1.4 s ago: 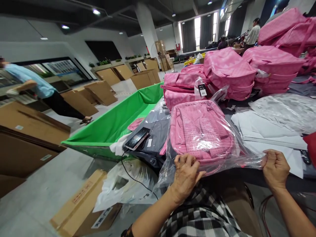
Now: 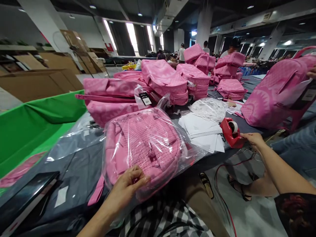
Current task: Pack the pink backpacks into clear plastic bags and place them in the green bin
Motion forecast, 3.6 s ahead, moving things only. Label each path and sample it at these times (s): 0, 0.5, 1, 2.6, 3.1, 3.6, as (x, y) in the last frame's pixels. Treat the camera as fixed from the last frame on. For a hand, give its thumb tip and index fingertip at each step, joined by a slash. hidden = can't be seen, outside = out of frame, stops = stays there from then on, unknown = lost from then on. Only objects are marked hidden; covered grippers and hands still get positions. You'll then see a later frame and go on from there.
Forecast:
clear plastic bag: (148, 150) (149, 151) (146, 149) (147, 150) (145, 150) (141, 151)
left hand: (153, 174)/(139, 188) (152, 174)/(139, 187) (151, 175)/(143, 184) (130, 185)/(128, 184) (130, 186)/(127, 188) (130, 182)/(126, 187)
right hand: (239, 132)/(243, 136) (225, 141)/(232, 149) (165, 157)/(169, 151) (242, 130)/(244, 137) (243, 138)/(248, 147) (153, 185)/(167, 177)

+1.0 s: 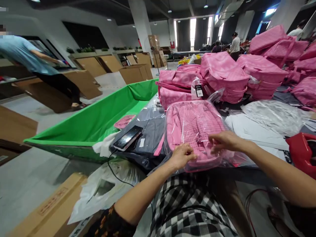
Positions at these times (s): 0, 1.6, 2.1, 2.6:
left hand: (196, 157)/(190, 160) (183, 156)/(177, 155) (182, 157)/(177, 158) (180, 154)/(178, 157)
right hand: (211, 148)/(216, 144) outside outside (204, 165)/(213, 165)

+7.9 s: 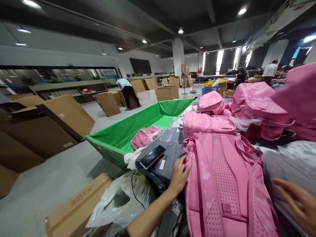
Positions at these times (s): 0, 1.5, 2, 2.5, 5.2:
pink backpack: (225, 184) (222, 183) (219, 177) (222, 175) hidden
left hand: (192, 164)/(188, 157) (208, 135)/(204, 137) (231, 153)/(236, 145) (221, 116)/(220, 114) unknown

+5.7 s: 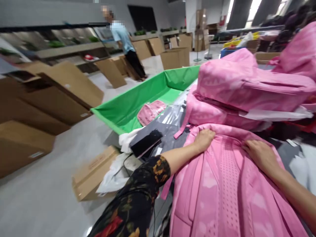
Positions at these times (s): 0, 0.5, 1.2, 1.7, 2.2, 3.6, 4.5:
pink backpack: (232, 188) (228, 187) (225, 180) (226, 186) (225, 183) (233, 200) (239, 202)
left hand: (211, 137)/(211, 138) (231, 145)/(223, 130) (240, 166)/(236, 147) (261, 146)/(250, 146) (250, 137)/(243, 140) unknown
right hand: (242, 145)/(244, 148) (240, 133)/(242, 136) (251, 136)/(249, 132) (261, 154)/(259, 155) (252, 147)/(251, 151) (244, 220)/(249, 225) (230, 174)/(226, 169)

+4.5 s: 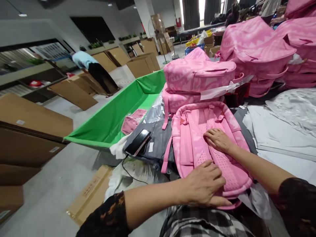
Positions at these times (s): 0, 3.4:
pink backpack: (210, 148) (196, 149)
left hand: (227, 184)/(217, 173) (161, 149)/(173, 139)
right hand: (206, 137)/(204, 136) (169, 152)/(183, 146)

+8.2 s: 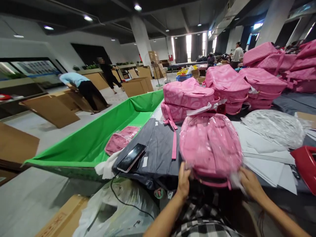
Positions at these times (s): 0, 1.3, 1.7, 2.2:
left hand: (191, 169)/(191, 169) (243, 191)/(237, 187) (242, 197)/(243, 196) unknown
right hand: (237, 176)/(237, 180) (266, 209)/(263, 206) (245, 202)/(245, 190) outside/(259, 219)

